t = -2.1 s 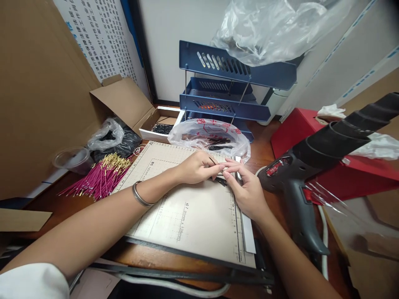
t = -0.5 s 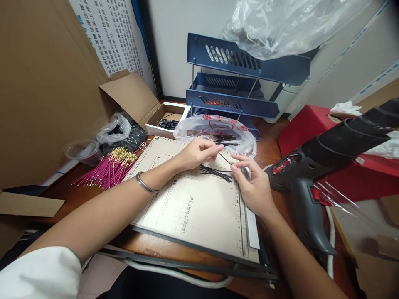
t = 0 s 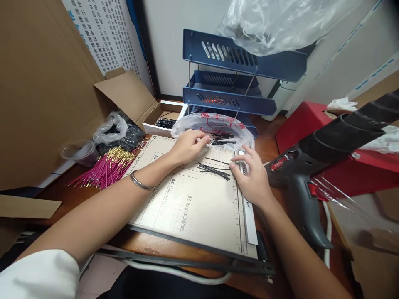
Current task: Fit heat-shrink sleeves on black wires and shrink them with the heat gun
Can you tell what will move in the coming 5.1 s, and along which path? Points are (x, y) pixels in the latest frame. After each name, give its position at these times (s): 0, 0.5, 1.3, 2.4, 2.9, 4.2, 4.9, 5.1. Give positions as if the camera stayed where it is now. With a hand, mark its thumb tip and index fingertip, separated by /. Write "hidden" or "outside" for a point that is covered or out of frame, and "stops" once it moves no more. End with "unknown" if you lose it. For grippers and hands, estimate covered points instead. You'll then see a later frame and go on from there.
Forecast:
left hand: (208, 137)/(208, 145) (217, 151)/(215, 154) (224, 161)/(220, 164) (225, 160)/(220, 162) (222, 151)/(218, 155) (218, 154)/(216, 158) stops

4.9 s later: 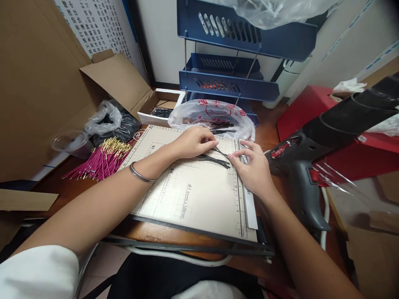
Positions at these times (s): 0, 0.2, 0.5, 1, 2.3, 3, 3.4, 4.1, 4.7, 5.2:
left hand: (217, 143)/(215, 147) (217, 143)/(214, 148) (218, 143)/(215, 147) (218, 143)/(214, 148) (219, 141)/(214, 148) (217, 146)/(215, 149) (216, 152)/(214, 152) (216, 153)/(211, 153) (219, 160)/(215, 156) (221, 163)/(214, 159)
right hand: (229, 155)/(231, 158) (229, 155)/(231, 158) (230, 153)/(231, 157) (230, 154)/(232, 158) (235, 148)/(232, 153) (226, 158)/(227, 159) (228, 156)/(227, 157) (232, 154)/(233, 148) (230, 157)/(232, 148) (228, 157)/(233, 147)

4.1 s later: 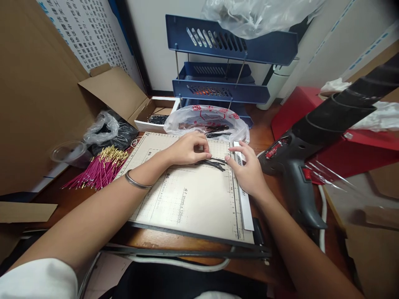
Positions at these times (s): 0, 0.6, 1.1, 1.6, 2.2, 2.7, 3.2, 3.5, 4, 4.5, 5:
left hand: (211, 156)/(207, 157) (214, 163)/(210, 160) (217, 166)/(209, 162) (217, 164)/(209, 163) (217, 160)/(215, 159) (218, 161)/(217, 157) (219, 156)/(218, 157) (220, 156)/(219, 159) stops
right hand: (227, 157)/(228, 151) (225, 159)/(228, 151) (223, 159)/(228, 150) (224, 163)/(223, 164) (231, 155)/(228, 157) (226, 158)/(223, 160) stops

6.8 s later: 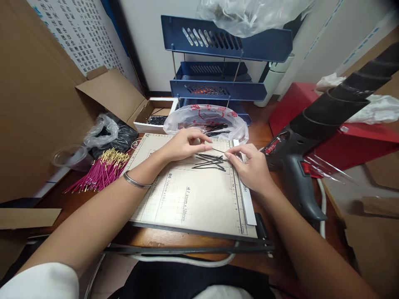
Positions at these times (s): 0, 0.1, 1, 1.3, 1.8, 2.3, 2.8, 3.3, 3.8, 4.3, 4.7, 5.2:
left hand: (212, 148)/(209, 148) (209, 144)/(205, 144) (212, 158)/(211, 156) (215, 151)/(215, 153) (219, 150)/(219, 153) (219, 155)/(220, 157) (219, 155)/(220, 158) (220, 156)/(219, 158) (219, 158)/(219, 161) (216, 154)/(216, 156) (212, 148)/(212, 147) (208, 147)/(206, 149)

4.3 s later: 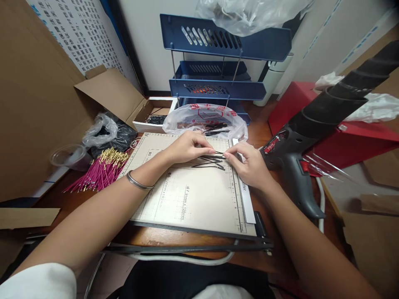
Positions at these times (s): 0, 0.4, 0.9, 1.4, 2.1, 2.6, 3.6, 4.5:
left hand: (215, 153)/(215, 155) (212, 147)/(212, 146) (208, 146)/(206, 148) (214, 154)/(211, 155) (216, 155)/(215, 157) (217, 154)/(215, 157) (208, 144)/(208, 147) (216, 154)/(215, 153)

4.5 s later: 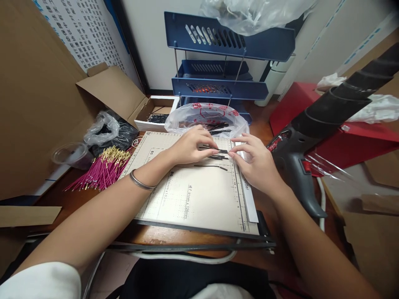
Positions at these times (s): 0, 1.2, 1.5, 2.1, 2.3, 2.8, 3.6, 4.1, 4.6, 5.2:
left hand: (218, 153)/(217, 152) (220, 151)/(218, 153) (221, 154)/(220, 157) (223, 153)/(222, 157) (219, 154)/(218, 157) (221, 154)/(221, 155) (216, 153)/(211, 155) (211, 141)/(207, 146) (221, 154)/(217, 154) (221, 147)/(222, 152)
right hand: (231, 153)/(229, 156) (227, 154)/(224, 158) (226, 155)/(223, 160) (228, 154)/(226, 158) (230, 153)/(229, 158) (229, 153)/(227, 157) (229, 153)/(231, 159) (223, 160)/(224, 161) (229, 153)/(230, 157) (227, 153)/(227, 153)

